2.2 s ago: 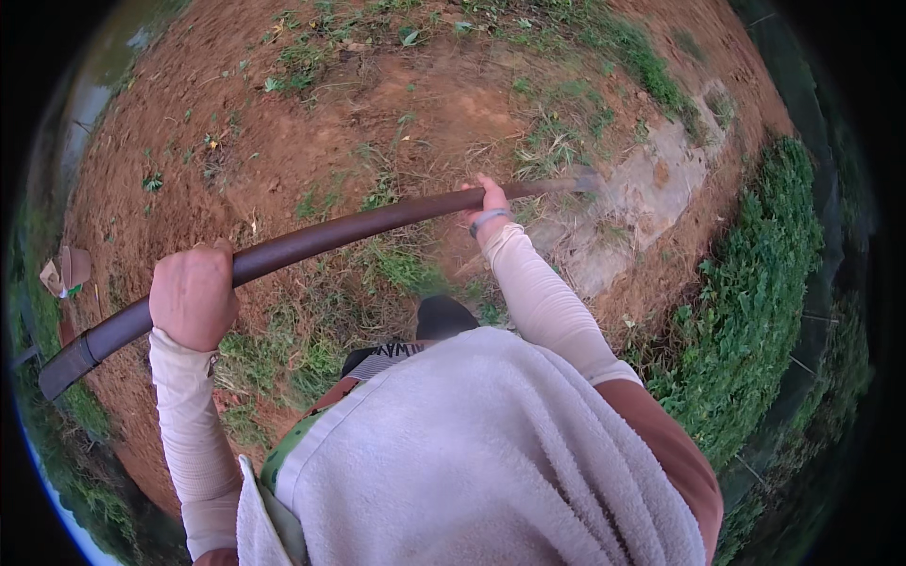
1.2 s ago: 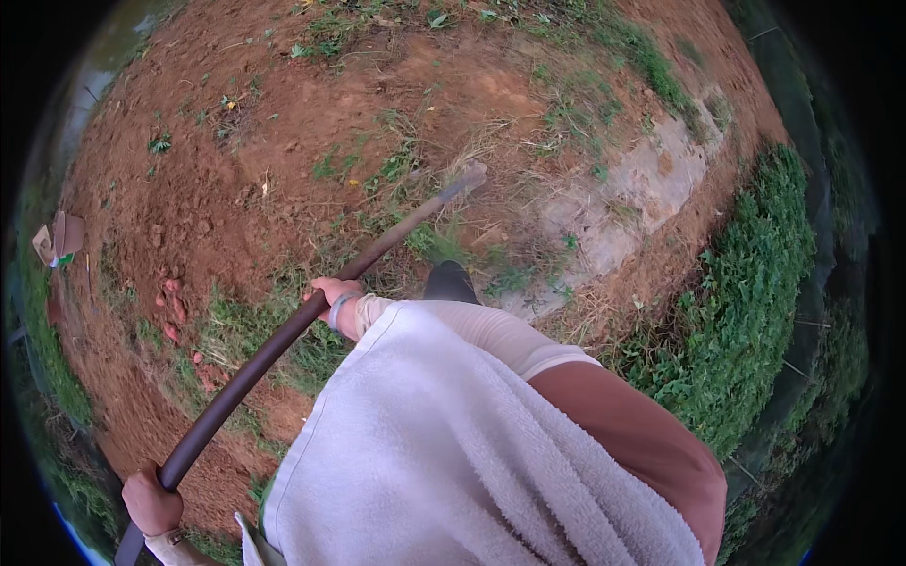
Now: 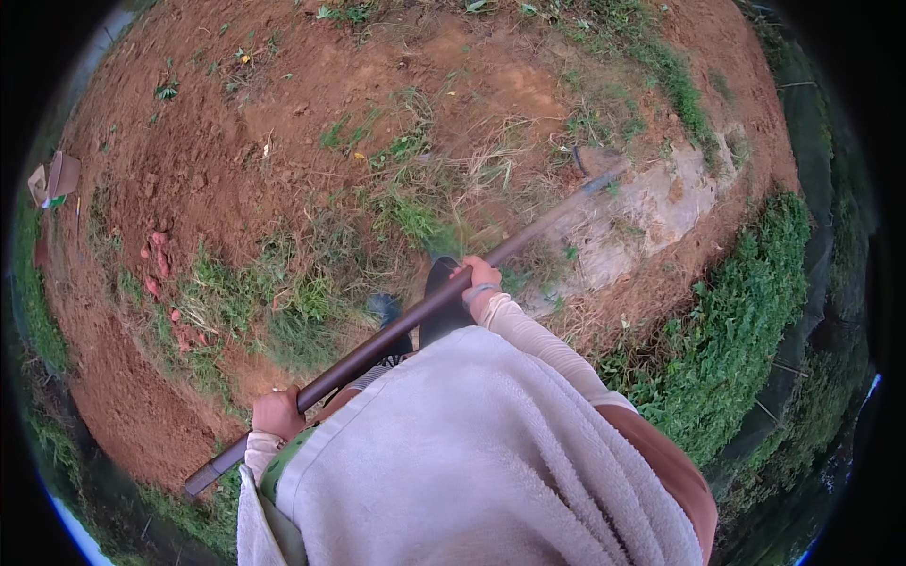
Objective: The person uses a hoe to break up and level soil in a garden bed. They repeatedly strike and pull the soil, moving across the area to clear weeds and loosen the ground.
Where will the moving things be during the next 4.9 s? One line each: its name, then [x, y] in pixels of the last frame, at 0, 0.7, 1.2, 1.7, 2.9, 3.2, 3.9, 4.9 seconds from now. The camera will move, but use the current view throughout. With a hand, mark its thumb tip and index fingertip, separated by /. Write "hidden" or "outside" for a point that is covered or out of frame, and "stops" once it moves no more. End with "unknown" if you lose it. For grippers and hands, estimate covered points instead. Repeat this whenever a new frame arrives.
long-handled hoe: [432, 303] [412, 336] [407, 328] [419, 323] [336, 317] [400, 197] [416, 242] [423, 221]
left hand: [303, 407]/[294, 403] [278, 434]/[279, 421] [277, 430]/[278, 422] [272, 429]/[270, 420] [254, 505]/[249, 499] [322, 385]/[308, 384] [374, 434]/[363, 441] [385, 388]/[372, 397]
right hand: [467, 257]/[471, 259] [445, 291]/[449, 295] [450, 269]/[452, 276] [463, 268]/[465, 274] [346, 271]/[350, 270] [433, 111]/[441, 113] [419, 185]/[423, 186] [430, 132]/[436, 135]

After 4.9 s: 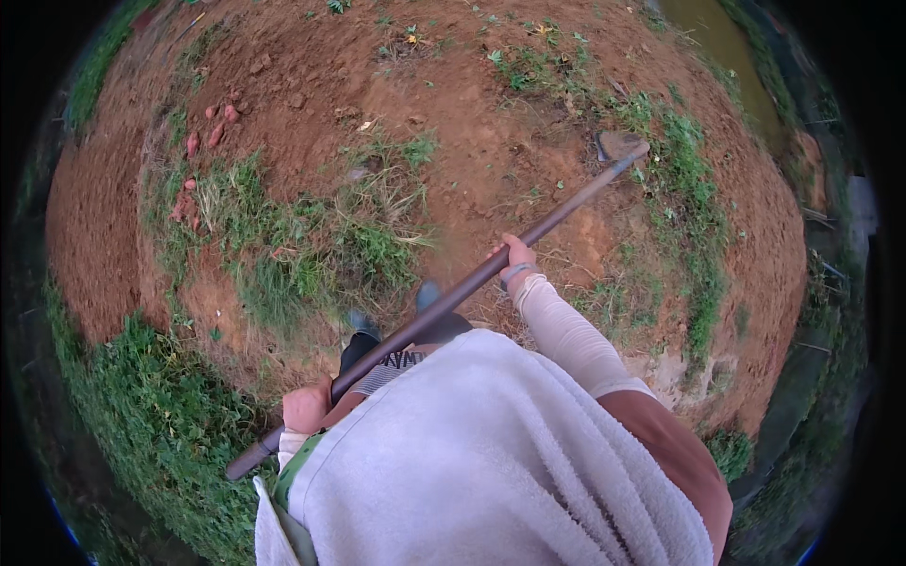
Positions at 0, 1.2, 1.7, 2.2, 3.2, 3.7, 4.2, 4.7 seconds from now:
long-handled hoe: [453, 299] [338, 313] [452, 314] [429, 345] [286, 306] [394, 345] [315, 299] [355, 337]
left hand: [337, 395]/[322, 394] [110, 451]/[103, 435] [263, 390]/[259, 380] [265, 369]/[264, 364] [85, 389]/[85, 378] [222, 369]/[224, 361] [67, 317]/[68, 305] [143, 346]/[143, 344]
right hand: [504, 235]/[506, 240] [369, 271]/[370, 276] [500, 279]/[502, 283] [475, 322]/[473, 322] [309, 275]/[310, 279] [461, 316]/[462, 319] [365, 272]/[364, 275] [411, 313]/[414, 316]

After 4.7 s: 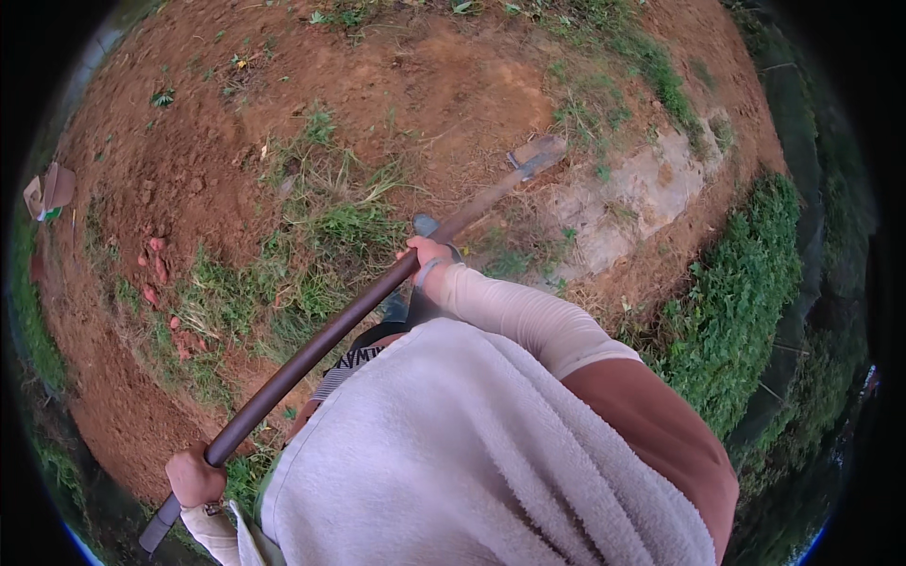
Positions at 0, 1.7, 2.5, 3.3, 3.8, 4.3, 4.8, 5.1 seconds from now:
long-handled hoe: [375, 294] [477, 205] [512, 141] [469, 71] [466, 43] [442, 80] [452, 64] [361, 60]
left hand: [207, 461]/[206, 459] [273, 334]/[265, 318] [377, 189]/[370, 184] [312, 48]/[317, 42] outside [332, 9]/[327, 3] [349, 235]/[337, 230] [241, 308]/[222, 294]
right hand: [411, 240]/[417, 241] [505, 180]/[502, 183] [540, 126]/[539, 131] [523, 82]/[522, 91] [571, 81]/[562, 83] [540, 99]/[542, 100] [474, 20]/[477, 23] [380, 23]/[385, 25]

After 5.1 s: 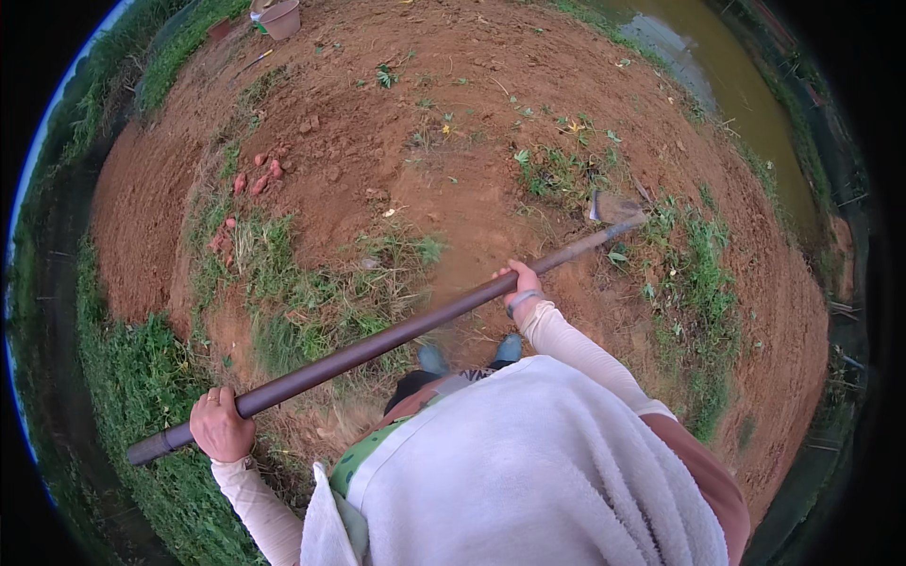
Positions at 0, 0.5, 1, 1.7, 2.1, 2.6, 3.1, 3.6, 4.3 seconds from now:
long-handled hoe: [432, 320] [362, 316] [343, 255] [311, 206] [254, 132] [241, 101] [239, 79] [271, 41] [324, 15]
left hand: [233, 409]/[230, 400] [199, 347]/[197, 345] [172, 191]/[169, 193] [161, 118]/[165, 101] [134, 77]/[133, 68] [165, 56]/[166, 50] [189, 36]/[192, 29] outside outside
right hand: [509, 261]/[512, 265] [475, 270]/[476, 273] [482, 249]/[483, 252] [467, 224]/[468, 228] [400, 138]/[404, 139] [364, 117]/[366, 119] [355, 100]/[359, 102] [365, 82]/[365, 84] [386, 60]/[387, 64]

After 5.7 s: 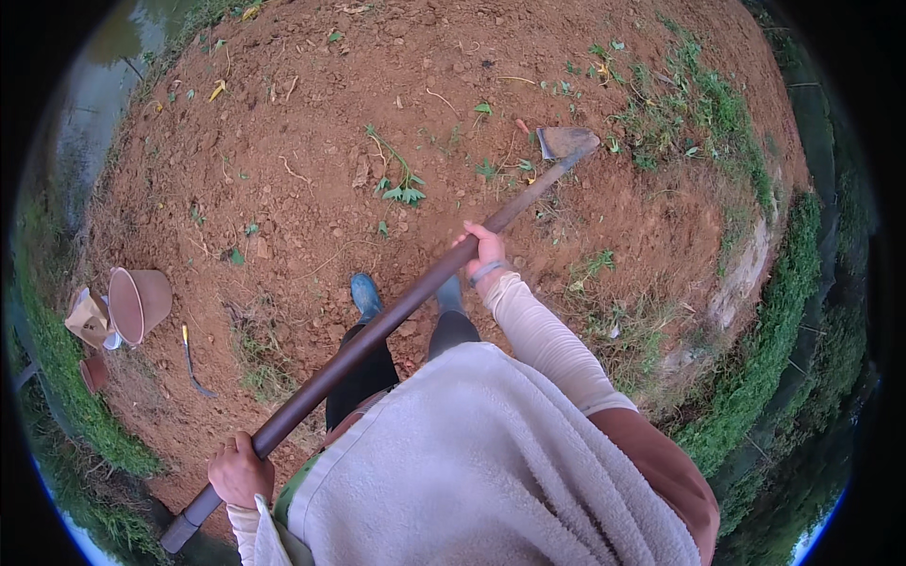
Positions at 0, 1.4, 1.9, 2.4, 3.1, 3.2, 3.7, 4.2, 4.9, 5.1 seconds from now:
long-handled hoe: [408, 304] [498, 321] [432, 359] [477, 338] [463, 332] [488, 318] [428, 333] [491, 306] [478, 325] [475, 327]
left hand: [249, 456]/[243, 447] [386, 386]/[382, 376] [270, 478]/[265, 467] [361, 445]/[342, 439] [322, 437]/[317, 428] [365, 418]/[360, 407] [339, 473]/[324, 469] [423, 387]/[416, 374] [391, 430]/[373, 421] [411, 417]/[392, 406]
right hand: [467, 222]/[472, 225] [569, 262]/[568, 268] [438, 330]/[440, 335] [521, 281]/[521, 283] [505, 281]/[506, 285] [534, 258]/[536, 264] [426, 305]/[432, 307] [535, 233]/[538, 238] [499, 276]/[498, 282] [520, 252]/[523, 257]

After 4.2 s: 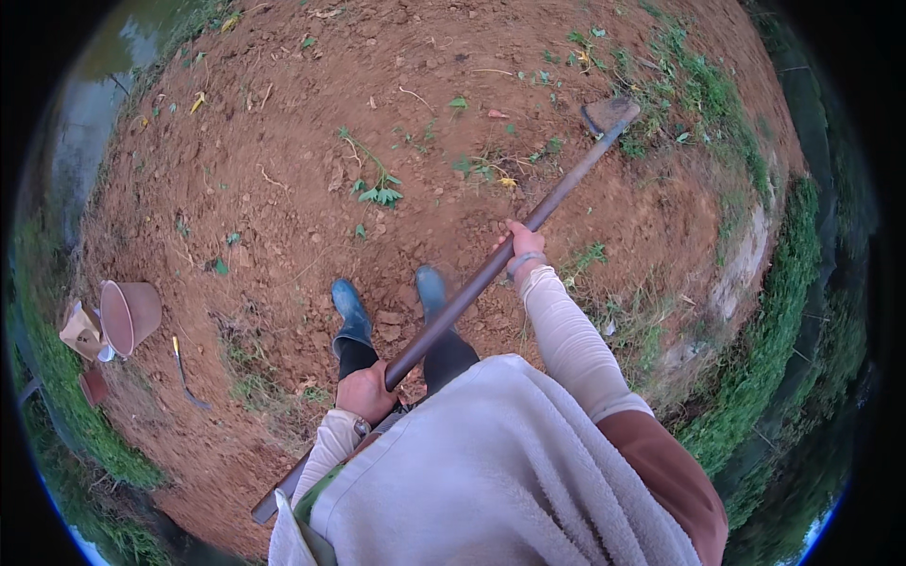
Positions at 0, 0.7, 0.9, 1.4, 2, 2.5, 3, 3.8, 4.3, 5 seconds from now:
long-handled hoe: [460, 303] [446, 324] [443, 326] [410, 371] [418, 326] [378, 341] [382, 333] [366, 346] [416, 325] [361, 353]
left hand: [389, 392]/[381, 378] [358, 438]/[340, 428] [375, 424]/[356, 412] [279, 489]/[275, 479] [334, 419]/[331, 409] [286, 492]/[278, 482] [305, 495]/[292, 490] [276, 525]/[265, 525] [346, 430]/[334, 422] [291, 495]/[280, 491]
right hand: [507, 222]/[511, 228] [468, 270]/[468, 277] [493, 244]/[498, 249] [415, 345]/[419, 345] [461, 255]/[461, 263] [390, 286]/[395, 291] [388, 287]/[388, 292] [352, 335]/[355, 339] [471, 221]/[476, 229] [363, 315]/[367, 316]

